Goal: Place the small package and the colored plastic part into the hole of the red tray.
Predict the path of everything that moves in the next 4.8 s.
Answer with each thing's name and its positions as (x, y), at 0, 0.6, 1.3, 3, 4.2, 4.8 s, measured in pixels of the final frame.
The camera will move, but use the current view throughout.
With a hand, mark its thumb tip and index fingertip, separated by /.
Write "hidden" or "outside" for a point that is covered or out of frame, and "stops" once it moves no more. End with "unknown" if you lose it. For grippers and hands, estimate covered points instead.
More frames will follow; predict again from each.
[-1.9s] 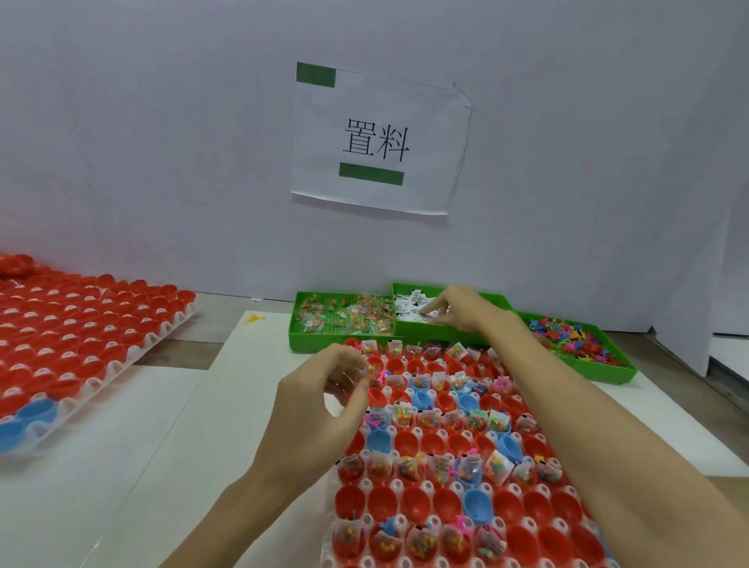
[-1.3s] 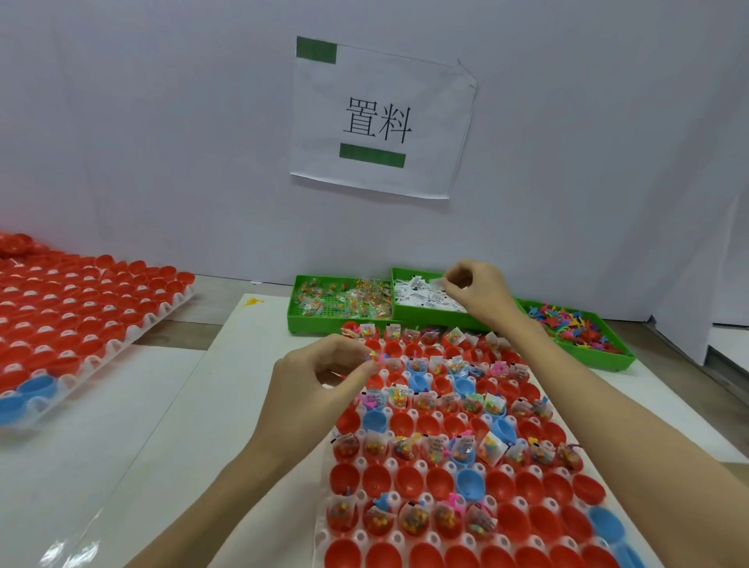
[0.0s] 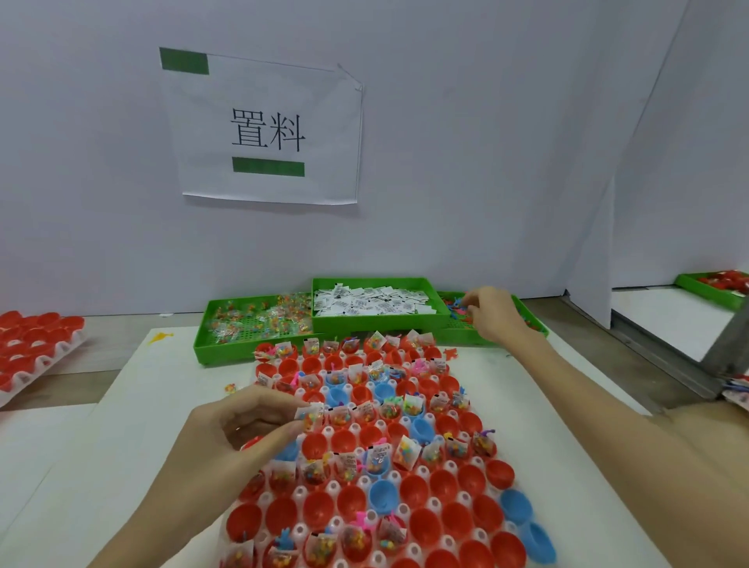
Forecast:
small clear packet of colored beads: (309, 416) (309, 416) (341, 435) (425, 526) stops
small white paper slip: (304, 412) (305, 413) (340, 428) hidden (425, 524) (427, 521)
small blue plastic part: hidden hidden (382, 394) (431, 509) hidden hidden
left hand: (302, 433)/(309, 411) (300, 430)/(306, 412) (334, 447)/(337, 421) (436, 530)/(422, 512) (431, 511)/(429, 509) (307, 334)/(302, 340)
right hand: (477, 310)/(465, 305) (460, 315)/(450, 310) (378, 401)/(386, 398) (438, 516)/(422, 507) (430, 514)/(423, 508) (424, 391)/(429, 429)

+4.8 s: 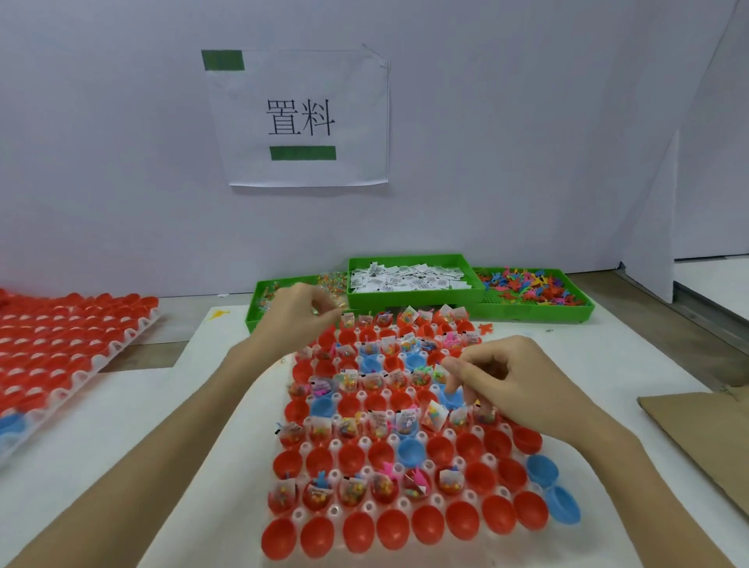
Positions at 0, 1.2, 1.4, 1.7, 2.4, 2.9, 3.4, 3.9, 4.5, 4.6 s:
small clear packet of colored beads: hidden (279, 293) (303, 324) (309, 335) (300, 340) (305, 347) (312, 341) (356, 372) (362, 383) (361, 383)
small white paper slip: hidden hidden hidden hidden hidden (393, 276) (388, 259) (360, 362) (361, 376) (360, 376)
left hand: (341, 308)/(337, 313) (277, 296)/(274, 292) (301, 329)/(296, 317) (300, 343)/(307, 325) (292, 340)/(300, 331) (300, 350)/(307, 340) (308, 351)/(310, 326) (346, 375)/(349, 365) (359, 386)/(362, 356) (358, 385)/(362, 359)
right hand: (445, 356)/(451, 391) (454, 347)/(464, 383) (463, 335)/(456, 357) (426, 314)/(416, 312) (382, 290)/(392, 287) (395, 270)/(405, 288) (387, 253)/(390, 261) (367, 362)/(361, 373) (373, 383)/(361, 383) (372, 380)/(362, 385)

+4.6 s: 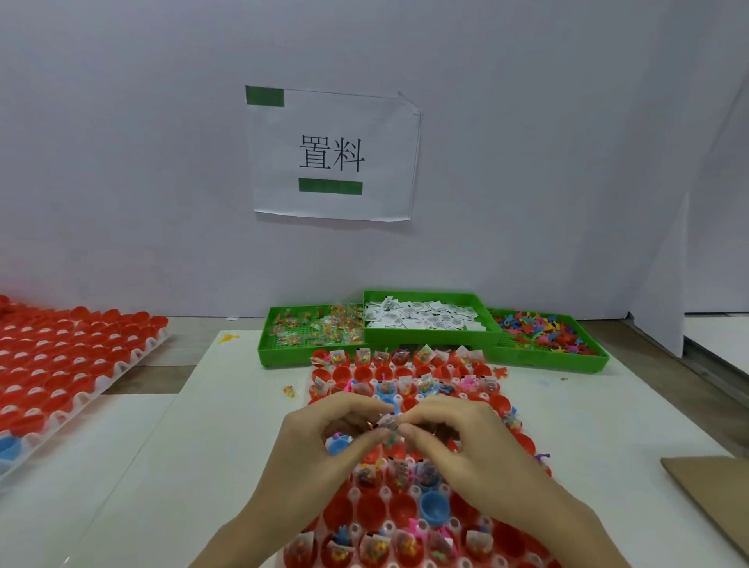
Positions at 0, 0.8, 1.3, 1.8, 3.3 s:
small clear packet of colored beads: (390, 430) (370, 415) (375, 420) (377, 421) (514, 529)
small white paper slip: (389, 422) hidden hidden (376, 416) (515, 524)
small blue plastic part: hidden hidden hidden (507, 326) (523, 517)
left hand: (387, 432)/(392, 404) (363, 416)/(372, 404) (368, 424)/(376, 412) (369, 422)/(374, 412) (509, 514)/(518, 515)
right hand: (401, 426)/(388, 431) (526, 335)/(504, 313) (513, 337)/(511, 336) (502, 330)/(511, 322) (523, 539)/(516, 519)

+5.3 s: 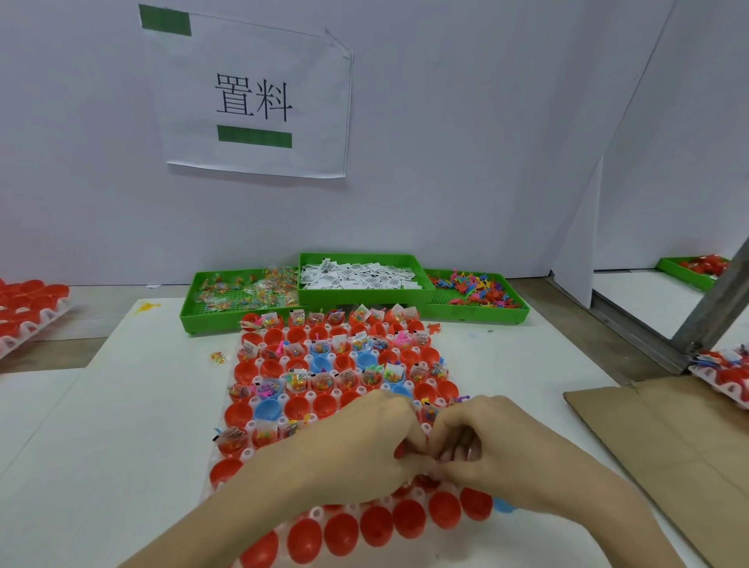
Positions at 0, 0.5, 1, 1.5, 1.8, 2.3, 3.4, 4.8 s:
small clear packet of colored beads: hidden hidden hidden hidden (225, 285) (253, 317) (264, 354) (324, 385)
left hand: (431, 449)/(415, 460) (401, 400)/(394, 413) (283, 301)/(284, 310) (220, 305)/(219, 300) (213, 288)/(215, 283) (251, 319)/(242, 311) (273, 364)/(273, 347) (319, 391)/(319, 358)
right hand: (435, 469)/(433, 470) (384, 322)/(381, 345) (383, 316)/(372, 333) (394, 309)/(384, 327) (393, 311)/(384, 329) (396, 310)/(388, 329) (340, 287)/(352, 276) (339, 382)/(329, 376)

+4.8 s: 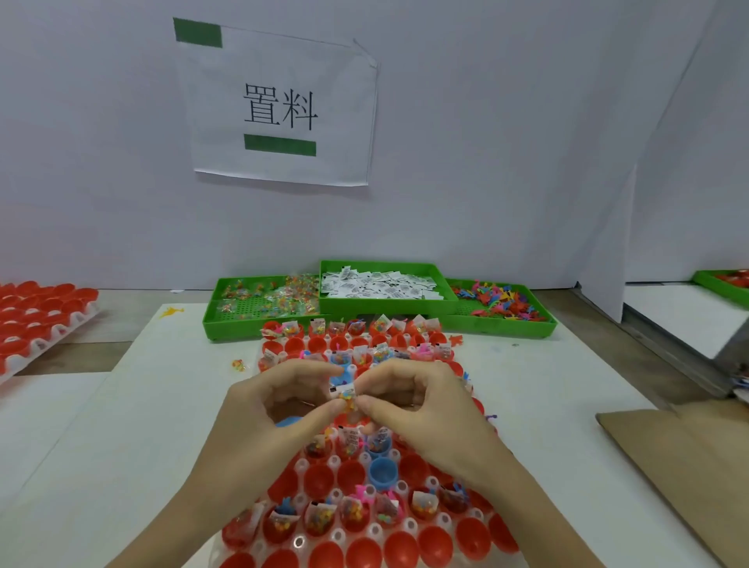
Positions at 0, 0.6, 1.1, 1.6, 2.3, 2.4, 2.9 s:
small clear packet of colored beads: (348, 401) (324, 387) (324, 383) (328, 387) (340, 399) (349, 401) (380, 441)
small white paper slip: (345, 390) (321, 382) (320, 378) (324, 382) (338, 394) (345, 397) (381, 434)
small yellow plastic part: hidden hidden hidden hidden (463, 305) (442, 326) (386, 450)
left hand: (343, 407)/(343, 373) (327, 399)/(329, 379) (322, 398)/(324, 374) (324, 401)/(327, 378) (336, 411)/(338, 389) (345, 414)/(345, 389) (381, 450)/(380, 424)
right hand: (362, 397)/(353, 391) (485, 307)/(469, 305) (529, 313)/(516, 312) (507, 316)/(520, 320) (477, 302)/(471, 299) (454, 326)/(447, 319) (394, 444)/(384, 434)

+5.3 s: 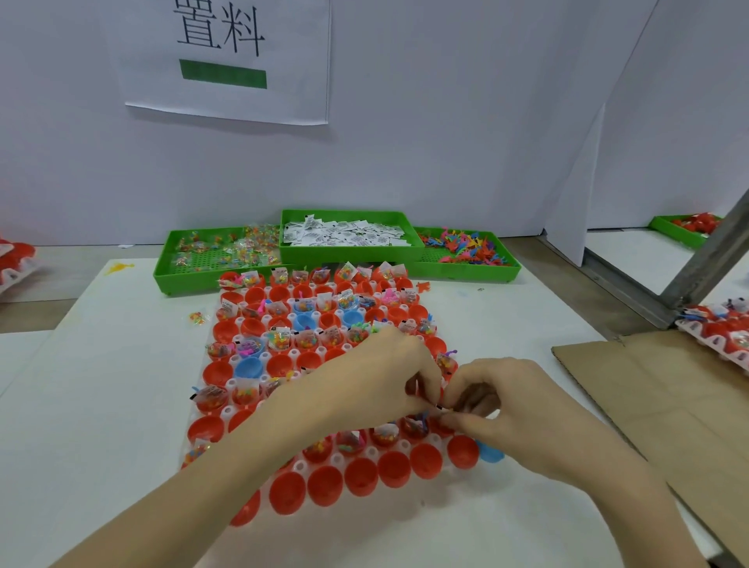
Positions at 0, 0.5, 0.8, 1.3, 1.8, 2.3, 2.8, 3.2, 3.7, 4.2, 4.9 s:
small clear packet of colored beads: hidden hidden hidden hidden hidden (196, 240) (233, 304) (221, 305) (228, 309) (242, 309) (270, 340)
small white paper slip: hidden hidden hidden hidden hidden hidden hidden hidden (362, 225) (281, 264) (263, 333)
right hand: (443, 422)/(444, 415) (451, 417)/(448, 416) (446, 412)/(443, 413) (391, 278)/(395, 305) (398, 271)/(392, 296) (407, 271)/(401, 293) (371, 235)/(359, 226) (358, 240)/(343, 246) (361, 227)/(358, 221) (292, 260)/(283, 250) (286, 343)/(264, 318)

